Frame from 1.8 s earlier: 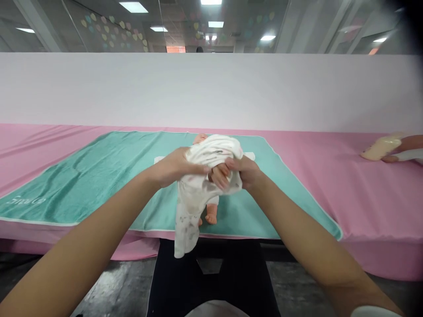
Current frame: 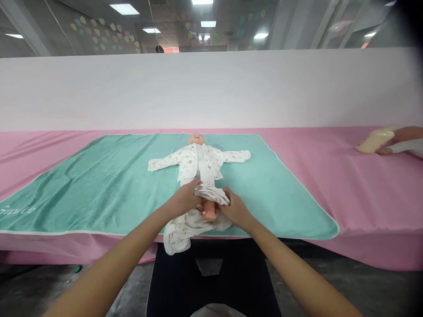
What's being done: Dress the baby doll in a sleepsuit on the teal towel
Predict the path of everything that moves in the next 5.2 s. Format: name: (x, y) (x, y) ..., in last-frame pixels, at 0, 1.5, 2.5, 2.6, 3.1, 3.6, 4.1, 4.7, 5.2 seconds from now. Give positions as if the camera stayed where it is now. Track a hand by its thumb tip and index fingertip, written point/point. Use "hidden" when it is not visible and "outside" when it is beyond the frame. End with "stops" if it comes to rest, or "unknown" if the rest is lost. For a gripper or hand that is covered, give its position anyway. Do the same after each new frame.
white printed baby pants: (200, 216) (194, 201) (189, 201) stops
left hand: (204, 197)/(205, 190) (195, 185)/(198, 179) (189, 188)/(196, 184) (191, 189)/(197, 183) (188, 180)/(195, 177) (182, 174)/(192, 171) (188, 184)/(191, 178) (184, 184)/(186, 177) (180, 184)/(182, 178)
right hand: (221, 202)/(218, 197) (200, 188)/(197, 182) (193, 189)/(191, 183) (193, 189)/(189, 181) (189, 189)/(185, 180) (187, 189)/(181, 184) (184, 194)/(183, 188) (183, 194)/(179, 186) (180, 197)/(179, 194)

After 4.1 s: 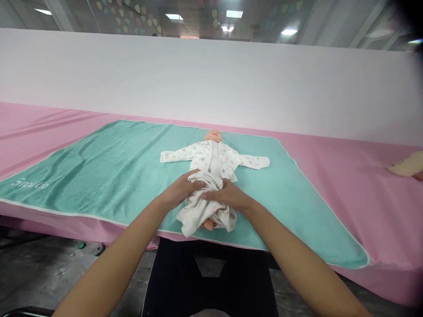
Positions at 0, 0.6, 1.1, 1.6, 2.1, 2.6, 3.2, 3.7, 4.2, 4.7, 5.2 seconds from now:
white printed baby pants: (206, 206) (205, 204) (205, 206) (203, 208) (204, 219) (205, 226) (206, 224) (201, 215) (199, 210) (195, 206) (199, 204)
left hand: (208, 185)/(211, 178) (205, 185)/(206, 176) (200, 184)/(201, 177) (200, 202)/(197, 172) (194, 208)/(192, 201) (201, 227)/(188, 214) (204, 219)/(192, 211) (183, 214)/(186, 207) (189, 206)/(184, 197) (182, 187)/(184, 187) (181, 182)/(184, 182)

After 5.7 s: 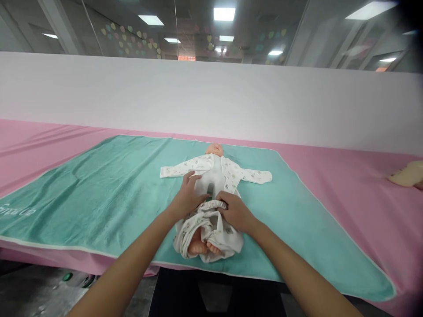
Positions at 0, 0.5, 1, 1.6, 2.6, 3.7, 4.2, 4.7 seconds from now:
white printed baby pants: (209, 229) (219, 228) (222, 224) (222, 222) (218, 195) (220, 198) (220, 198) (218, 201)
baby doll: (213, 178) (213, 178) (213, 178) (213, 178) (218, 171) stops
left hand: (205, 194)/(203, 180) (209, 213)/(209, 211) (214, 196)/(228, 183) (212, 196)/(206, 184) (210, 163)/(207, 163) (204, 170)/(205, 174) (206, 177)/(208, 174) (207, 174)/(202, 172)
right hand: (221, 207)/(222, 206) (228, 211)/(227, 210) (222, 202)/(219, 199) (232, 198)/(233, 199) (231, 165)/(230, 166) (232, 171)/(231, 174) (229, 179)/(226, 173) (232, 181)/(227, 175)

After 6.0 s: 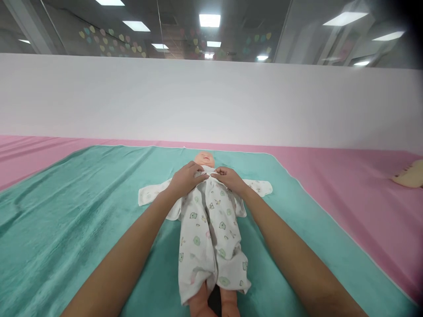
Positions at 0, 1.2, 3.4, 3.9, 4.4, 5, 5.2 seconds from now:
white printed baby pants: (210, 231) (211, 234) (209, 223) (205, 218) (205, 226) (207, 228) (208, 221)
right hand: (214, 174)/(217, 178) (210, 171)/(212, 174) (224, 187)/(224, 187) (208, 276)/(209, 274) outside outside/(238, 307) (242, 297)/(231, 288)

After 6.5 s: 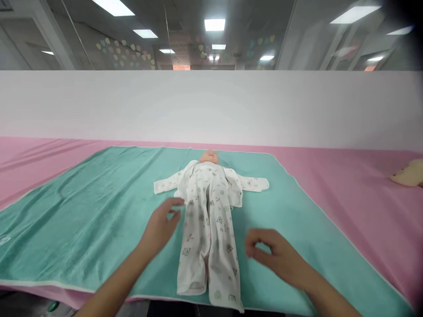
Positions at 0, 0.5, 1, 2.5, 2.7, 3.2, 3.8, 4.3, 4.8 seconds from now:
white printed baby jacket: (209, 177) (210, 175) (207, 180) (208, 181) (210, 180) (210, 182) (210, 183) stops
left hand: (178, 210)/(183, 205) (186, 176)/(183, 180) (189, 172)/(189, 171) (200, 175)/(202, 172) (208, 177)/(207, 173) (189, 175)/(190, 174) (204, 164)/(203, 166) (207, 161)/(208, 163) (208, 160)/(205, 164)
right hand: (246, 243)/(250, 252) (237, 183)/(241, 186) (214, 174)/(211, 175) (211, 167)/(215, 168) (214, 167)/(216, 169) (227, 167)/(223, 168) (214, 163)/(214, 166) (212, 160)/(211, 164) (210, 161)/(209, 164)

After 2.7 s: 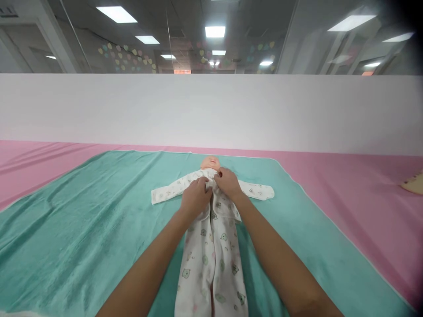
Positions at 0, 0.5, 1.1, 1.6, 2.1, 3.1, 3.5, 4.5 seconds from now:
left hand: (210, 187)/(209, 182) (189, 185)/(191, 184) (206, 172)/(205, 174) (209, 169)/(210, 171) (210, 167)/(207, 172) (211, 171)/(210, 169) (209, 177)/(210, 180) (211, 180)/(208, 182)
right hand: (216, 175)/(218, 177) (230, 176)/(226, 177) (216, 170)/(216, 174) (214, 167)/(213, 172) (212, 169)/(211, 172) (215, 178)/(212, 174) (211, 184)/(213, 181) (215, 183)/(215, 184)

